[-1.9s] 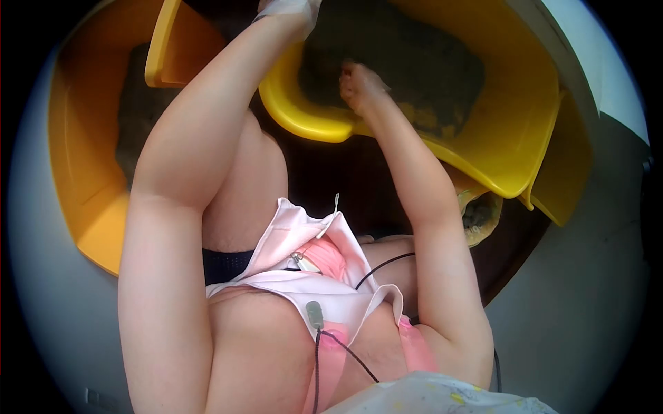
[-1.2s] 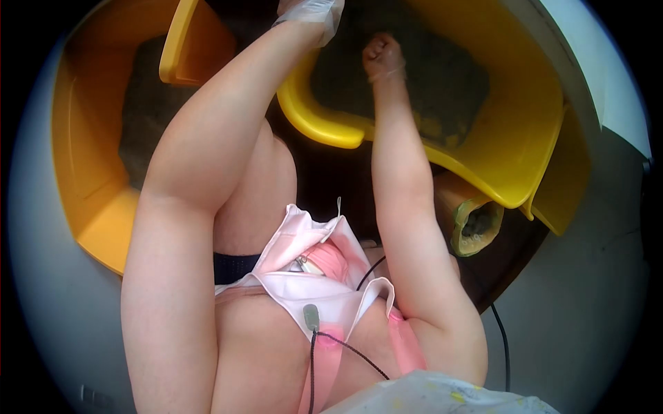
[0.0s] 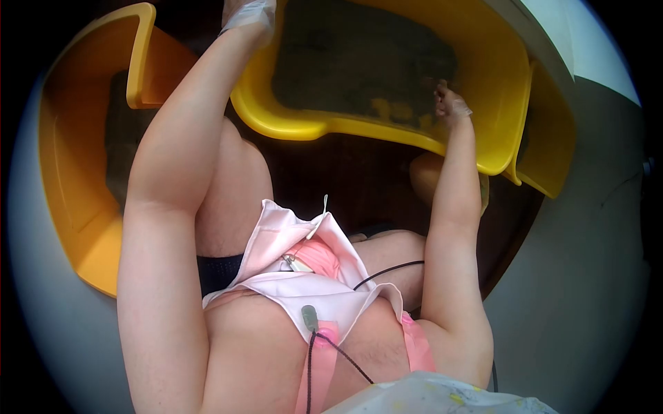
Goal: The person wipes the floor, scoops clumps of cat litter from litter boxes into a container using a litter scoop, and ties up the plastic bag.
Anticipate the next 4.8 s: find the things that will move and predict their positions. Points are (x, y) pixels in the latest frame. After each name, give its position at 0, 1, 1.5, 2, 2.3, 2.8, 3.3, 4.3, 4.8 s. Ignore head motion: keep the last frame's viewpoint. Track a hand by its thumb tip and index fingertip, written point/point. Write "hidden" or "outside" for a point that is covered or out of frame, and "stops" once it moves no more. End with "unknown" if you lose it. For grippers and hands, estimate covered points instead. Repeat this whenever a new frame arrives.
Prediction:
metal litter scoop with wooden handle: hidden hidden hidden (414, 26) (420, 29) (431, 28) (513, 145) (509, 220) (491, 221)
green plastic bag of litter clumps: (483, 191) (483, 191) (483, 191) (483, 191) (483, 191) (483, 191) (483, 191) (483, 191) (486, 214)
left hand: outside outside outside outside outside outside outside (442, 193)/(438, 177) (468, 162)/(458, 156)
right hand: (437, 83)/(437, 94) (308, 42)/(312, 49) (346, 43)/(347, 52) (397, 48)/(397, 50) (390, 45)/(392, 47) (420, 49)/(417, 55) (511, 191)/(503, 197) (493, 242)/(491, 245) (474, 218)/(470, 217)

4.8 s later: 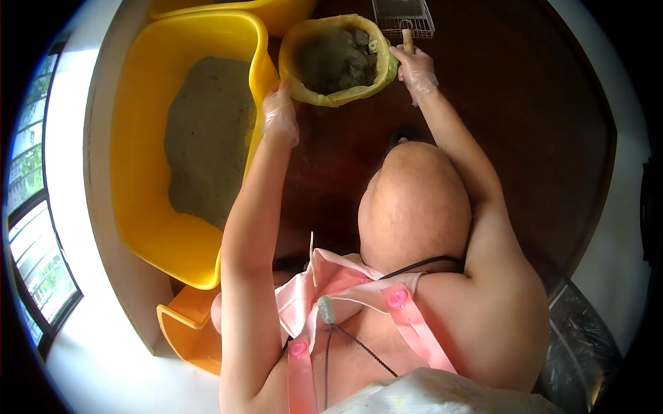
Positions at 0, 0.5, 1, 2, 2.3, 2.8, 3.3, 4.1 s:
metal litter scoop with wooden handle: (403, 18) (441, 12) (418, 10) hidden hidden hidden (273, 38) (362, 33)
green plastic bag of litter clumps: (338, 60) (339, 66) (340, 66) (340, 68) (334, 70) (334, 78) (334, 75) (343, 79)
left hand: (285, 76)/(289, 79) (273, 93)/(273, 95) (303, 104)/(301, 104) (330, 114)/(327, 119) (338, 116)/(342, 123) (348, 120)/(347, 124) (351, 124)/(347, 133) (314, 57)/(303, 56)
right hand: (392, 46)/(395, 49) (422, 40)/(424, 39) (403, 39)/(412, 39) outside (322, 14)/(329, 2) (316, 31)/(323, 14) (296, 52)/(301, 36) (345, 53)/(346, 38)

